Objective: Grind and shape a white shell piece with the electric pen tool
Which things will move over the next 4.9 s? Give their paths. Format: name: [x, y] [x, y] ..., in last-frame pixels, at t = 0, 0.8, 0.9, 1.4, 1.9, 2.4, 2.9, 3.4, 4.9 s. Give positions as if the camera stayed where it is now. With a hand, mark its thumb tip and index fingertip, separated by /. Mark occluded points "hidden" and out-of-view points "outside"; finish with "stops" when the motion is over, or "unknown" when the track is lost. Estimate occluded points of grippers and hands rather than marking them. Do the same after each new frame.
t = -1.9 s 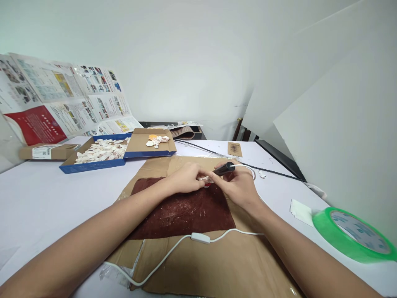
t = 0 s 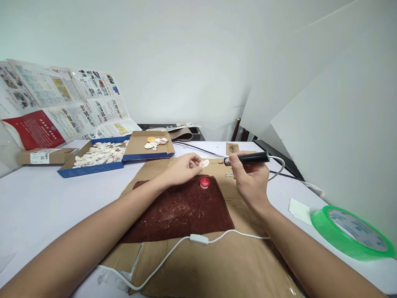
black corded electric pen tool: [245, 159] [235, 161] [237, 160] [237, 178] [231, 180] [231, 180] hidden hidden [231, 178]
white shell piece: [203, 164] [176, 200] hidden hidden hidden hidden hidden hidden hidden
left hand: [203, 168]/[201, 165] [202, 186]/[199, 178] [208, 188]/[208, 180] [203, 186]/[205, 182] stops
right hand: [229, 152]/[231, 158] [221, 159]/[223, 153] [225, 157]/[225, 152] [220, 175]/[228, 177] [214, 179]/[220, 181] [214, 179]/[220, 181] unknown

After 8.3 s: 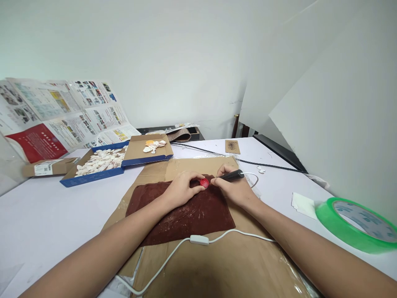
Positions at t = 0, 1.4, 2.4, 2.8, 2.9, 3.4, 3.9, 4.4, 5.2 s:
black corded electric pen tool: [229, 175] [229, 176] [228, 177] [227, 178] [227, 178] [229, 177] [231, 178] [229, 180] [215, 203]
white shell piece: hidden hidden hidden hidden hidden hidden hidden [178, 197] [185, 202]
left hand: [203, 187]/[205, 181] [202, 188]/[205, 181] [203, 187]/[206, 181] [204, 187]/[206, 181] [203, 187]/[206, 181] [203, 187]/[206, 182] [206, 188]/[205, 172] [182, 191]/[186, 188] [183, 206]/[188, 202]
right hand: [213, 179]/[220, 182] [213, 180]/[221, 181] [211, 177]/[219, 180] [211, 178]/[219, 181] [211, 178]/[219, 181] [212, 179]/[219, 181] [214, 176]/[222, 180] [210, 183]/[219, 184] [196, 202]/[201, 201]

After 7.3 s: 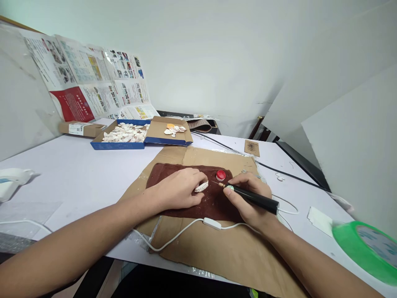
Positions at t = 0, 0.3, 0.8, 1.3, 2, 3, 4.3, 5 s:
black corded electric pen tool: [249, 197] [250, 195] [248, 198] [239, 199] [239, 199] [235, 199] stops
white shell piece: [202, 187] [205, 195] [202, 195] [202, 191] [203, 193] [205, 196] stops
left hand: [201, 194]/[201, 191] [197, 197]/[211, 189] [202, 205]/[200, 190] [198, 196]/[202, 193] [194, 198]/[202, 198] [196, 202]/[203, 200] stops
right hand: [225, 187]/[230, 187] [226, 185]/[231, 185] [224, 190]/[229, 190] [216, 197]/[218, 182] [216, 195]/[223, 195] [213, 194]/[220, 196] stops

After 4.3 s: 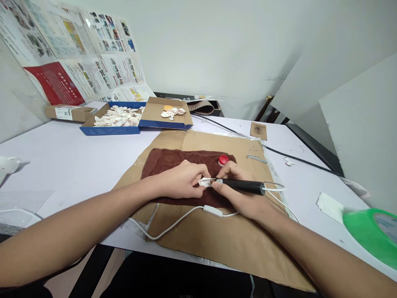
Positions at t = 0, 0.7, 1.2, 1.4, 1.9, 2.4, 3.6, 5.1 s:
black corded electric pen tool: [239, 185] [239, 185] [239, 185] [238, 183] [238, 182] [239, 181] [237, 180] [220, 160]
left hand: [197, 189]/[203, 185] [198, 189]/[205, 186] [198, 188]/[205, 186] [197, 189]/[205, 186] [197, 188]/[206, 184] [199, 188]/[206, 184] [199, 188]/[207, 184] [205, 160]/[213, 153]
right hand: [213, 180]/[222, 183] [213, 180]/[222, 182] [213, 181]/[222, 182] [214, 180]/[222, 183] [214, 179]/[225, 182] [215, 179]/[224, 182] [213, 179]/[224, 183] [202, 168]/[208, 170]

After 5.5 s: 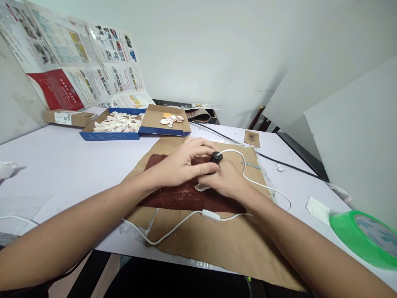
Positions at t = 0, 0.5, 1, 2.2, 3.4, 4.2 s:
black corded electric pen tool: [215, 160] [212, 160] [212, 158] [220, 168] [212, 158] [211, 157]
left hand: [217, 166]/[219, 164] [214, 163]/[212, 162] [212, 164]/[206, 164] [195, 183]/[203, 186] [223, 164]/[223, 163] [222, 162]/[221, 159]
right hand: [198, 176]/[194, 169] [206, 156]/[209, 161] [203, 153]/[205, 160] [199, 166]/[212, 178] [203, 177]/[200, 169] [200, 175]/[197, 175]

